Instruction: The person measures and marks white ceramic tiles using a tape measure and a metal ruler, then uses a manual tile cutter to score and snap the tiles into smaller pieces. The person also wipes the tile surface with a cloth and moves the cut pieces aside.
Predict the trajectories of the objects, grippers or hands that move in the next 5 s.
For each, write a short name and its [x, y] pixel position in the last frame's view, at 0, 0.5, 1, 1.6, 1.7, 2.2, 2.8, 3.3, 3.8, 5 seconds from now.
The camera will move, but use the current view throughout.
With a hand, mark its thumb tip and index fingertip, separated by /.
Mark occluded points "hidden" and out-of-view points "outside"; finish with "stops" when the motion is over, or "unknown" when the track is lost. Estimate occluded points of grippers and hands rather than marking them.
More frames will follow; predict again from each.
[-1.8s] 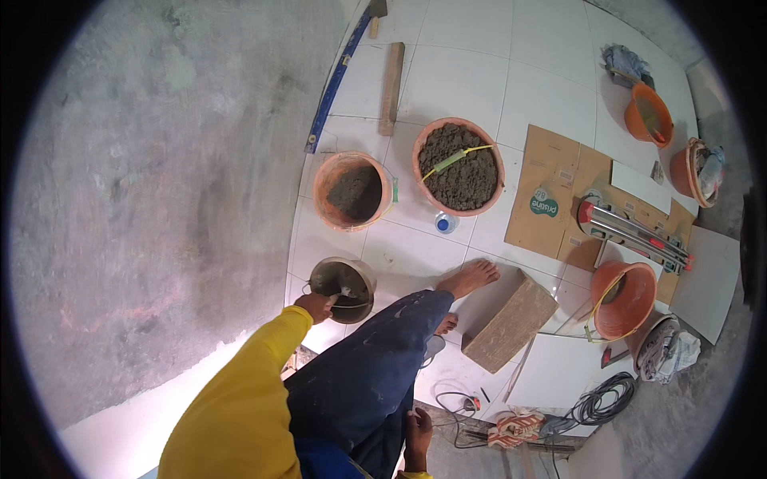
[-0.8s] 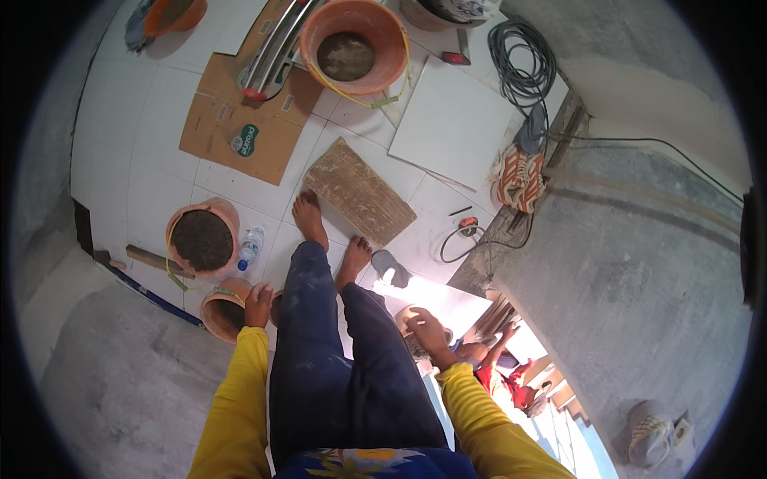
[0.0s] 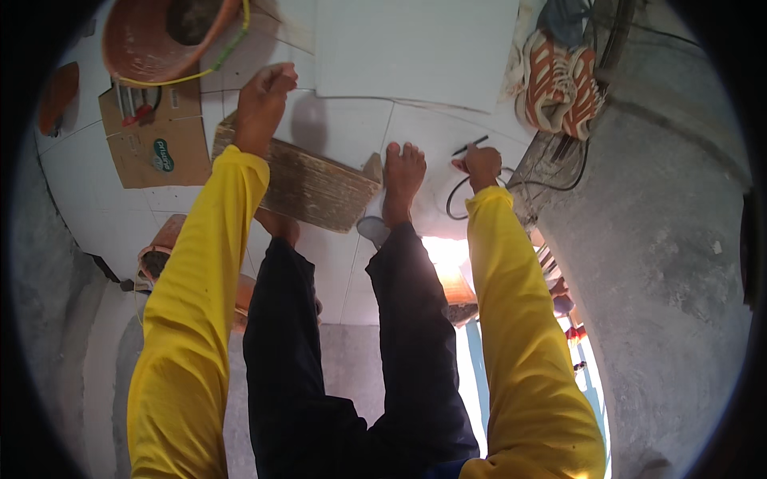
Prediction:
black marker with white cap: [470, 145] [470, 163] [469, 165] [432, 159] [425, 160] [416, 166] hidden hidden hidden [547, 158]
orange and black tape measure: [487, 165] [487, 165] [487, 165] [487, 165] [487, 165] [487, 165] [485, 164] [494, 84] [492, 82] [521, 167]
large white ceramic tile: [413, 42] [413, 42] [413, 42] [413, 42] [413, 42] [413, 42] [412, 30] [413, 23] [414, 25] [419, 89]
left hand: [288, 77]/[290, 74] [412, 140]/[412, 137] [426, 153]/[423, 153] [405, 134]/[406, 136] [399, 127]/[402, 130] [415, 140]/[418, 139] [325, 67]/[306, 63] [316, 64]/[305, 65] [322, 66]/[312, 64] [291, 134]/[296, 142]
right hand: [464, 140]/[459, 154] [463, 166]/[461, 168] [459, 156]/[459, 165] [419, 166]/[422, 159] [420, 167]/[421, 156] [416, 178]/[412, 180] [471, 172]/[495, 156] [488, 78]/[500, 82] [487, 75]/[496, 83] [529, 160]/[516, 152]

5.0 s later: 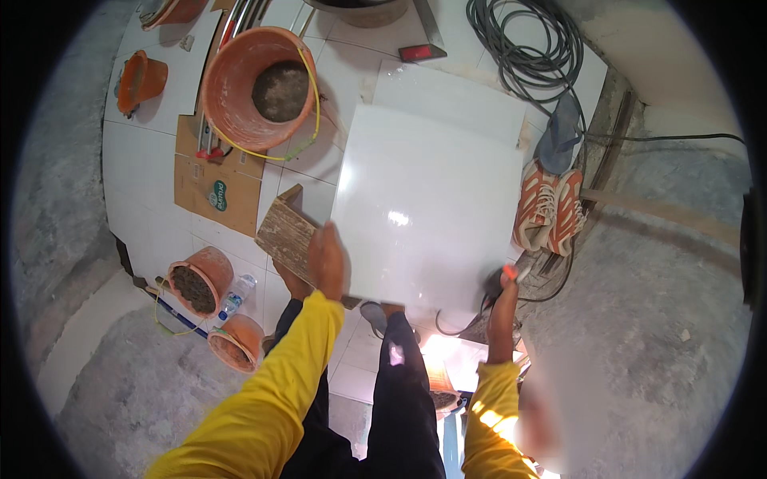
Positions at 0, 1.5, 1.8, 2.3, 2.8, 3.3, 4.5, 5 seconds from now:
black marker with white cap: [524, 273] hidden hidden hidden [107, 329] [75, 251] [134, 212] [177, 191]
orange and black tape measure: [503, 279] [400, 341] [393, 339] [284, 359] [97, 348] [64, 268] [121, 215] [164, 190]
large white ceramic tile: [428, 208] [314, 285] [304, 283] [222, 291] [102, 341] [67, 286] [112, 180] [151, 154]
left hand: [328, 223]/[330, 227] [247, 308]/[258, 306] [243, 313]/[256, 311] [196, 344]/[214, 343] [135, 395]/[140, 384] [87, 346]/[95, 342] [101, 197]/[109, 203] [132, 166]/[138, 172]
right hand: [509, 274]/[501, 266] [413, 334]/[408, 336] [407, 332]/[402, 330] [300, 353]/[315, 341] [106, 355]/[123, 330] [66, 272]/[87, 253] [126, 218]/[138, 218] [167, 197]/[183, 188]

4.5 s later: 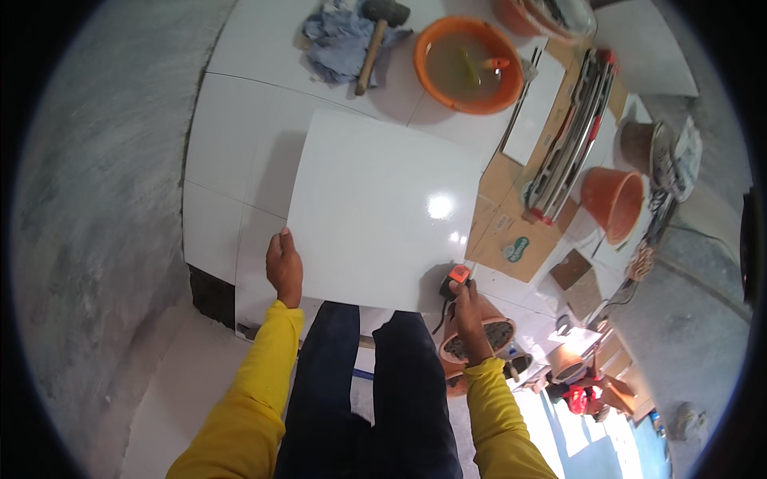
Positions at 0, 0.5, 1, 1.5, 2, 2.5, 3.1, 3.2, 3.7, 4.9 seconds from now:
black marker with white cap: [471, 274] [484, 239] [472, 218] [472, 207] [478, 208] [489, 216] [489, 199] [486, 196] [482, 175] [518, 231]
orange and black tape measure: [455, 280] [473, 239] [461, 220] [464, 211] [469, 211] [479, 215] [478, 196] [475, 195] [472, 172] [509, 231]
large white ceramic tile: [381, 210] [420, 174] [410, 158] [413, 152] [417, 154] [422, 158] [398, 167] [394, 168] [390, 165] [416, 163]
left hand: [285, 228]/[292, 238] [338, 175]/[345, 187] [329, 163]/[334, 175] [343, 155]/[337, 170] [349, 151]/[348, 154] [349, 152]/[358, 152] [329, 183]/[342, 174] [326, 186]/[340, 176] [322, 195]/[338, 188] [383, 203]/[381, 220]
right hand: [455, 283]/[457, 279] [467, 246]/[473, 233] [457, 230]/[464, 213] [463, 217]/[470, 206] [470, 213]/[472, 208] [478, 217]/[481, 210] [473, 201]/[482, 190] [470, 200]/[479, 188] [467, 178]/[479, 163] [500, 235]/[521, 224]

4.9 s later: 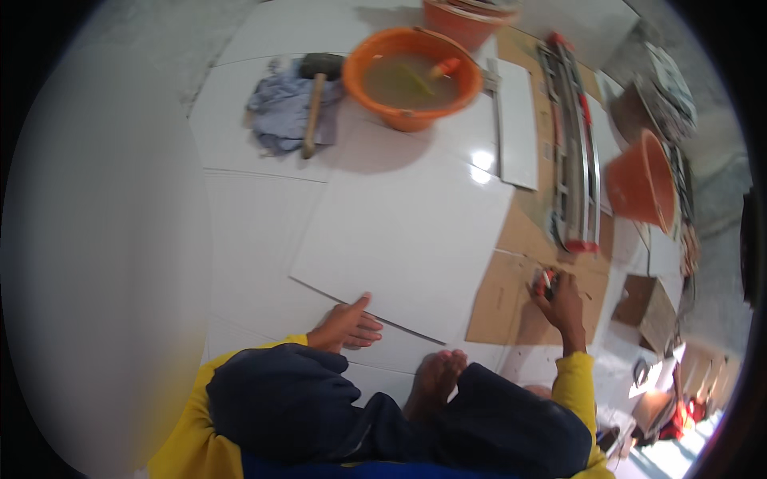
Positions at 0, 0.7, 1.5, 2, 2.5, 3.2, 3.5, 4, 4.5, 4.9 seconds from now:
black marker with white cap: [557, 275] [526, 268] [487, 258] [526, 260] [540, 260] stops
blue-grey cloth: [288, 108] [288, 108] [313, 97] [270, 110] [293, 206] [402, 208] [398, 197] [397, 187] [377, 270] [403, 244]
left hand: [368, 294]/[374, 320] [327, 144]/[307, 141] [309, 88]/[291, 70] [209, 32]/[182, 25] [268, 227]/[289, 131] [460, 209]/[469, 188] [479, 205]/[478, 186] [431, 171]/[432, 152] [447, 308]/[458, 295] [469, 268]/[476, 253]
right hand: [536, 295]/[557, 270] [469, 267]/[477, 247] [488, 280]/[500, 268] [530, 275]/[531, 265] [534, 269]/[537, 263] [460, 291]/[483, 269] [454, 290]/[477, 273] [458, 289]/[481, 268] [502, 267]/[494, 262] [519, 276]/[516, 265]

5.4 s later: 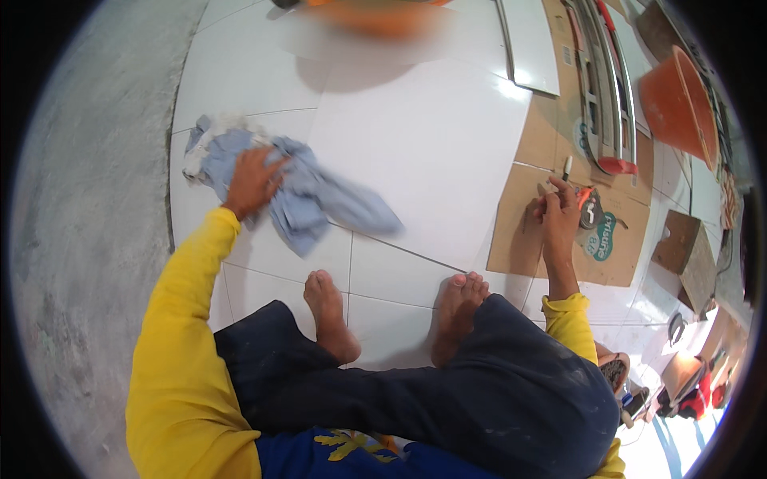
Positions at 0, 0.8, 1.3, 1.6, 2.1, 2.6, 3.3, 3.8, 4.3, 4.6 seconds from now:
black marker with white cap: [566, 172] [566, 172] [566, 172] [479, 187] [285, 235] [175, 271] [199, 308] [224, 343] [247, 363] [242, 361]
orange and black tape measure: [587, 207] [587, 207] [571, 193] [576, 206] [472, 169] [206, 270] [223, 325] [253, 355] [272, 373] [267, 370]
blue-grey cloth: [282, 182] [311, 88] [253, 106] [239, 114] stops
left hand: [286, 179]/[292, 158] [375, 69]/[377, 53] [248, 95]/[247, 77] [178, 255]/[179, 236] [239, 317]/[259, 303] [216, 279]/[238, 252] [218, 329]/[227, 310] [246, 361]/[256, 346] [268, 383]/[273, 361] [261, 373]/[268, 356]
right hand: [551, 193]/[549, 179] [597, 184]/[591, 187] [562, 189]/[579, 189] [579, 184]/[592, 190] [467, 123]/[463, 139] [194, 259]/[207, 256] [218, 300]/[218, 295] [245, 343]/[246, 332] [265, 362]/[266, 355] [260, 364]/[265, 352]

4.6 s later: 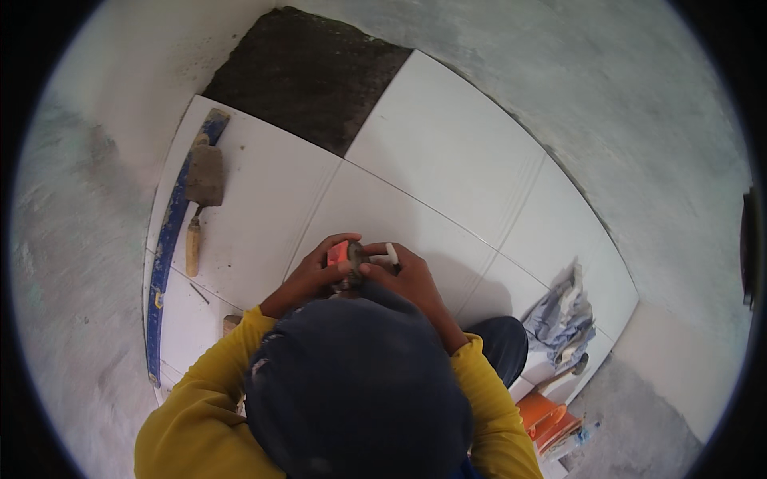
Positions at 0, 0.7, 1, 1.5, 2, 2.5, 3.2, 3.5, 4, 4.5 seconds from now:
black marker with white cap: [393, 257] [409, 228] [396, 223] [442, 115] [415, 87] [420, 80] [423, 93] stops
orange and black tape measure: [346, 261] [353, 242] [352, 240] [250, 282] [275, 261] [286, 256] stops
left hand: [349, 262]/[353, 237] [361, 252]/[355, 226] [357, 240]/[360, 229] [269, 284]/[274, 288] [283, 258]/[284, 271] [292, 253]/[292, 267] stops
right hand: [365, 264]/[370, 253] [375, 236]/[383, 237] [379, 221]/[383, 225] [455, 82]/[449, 90] [397, 87]/[404, 96] [404, 84]/[410, 93] stops

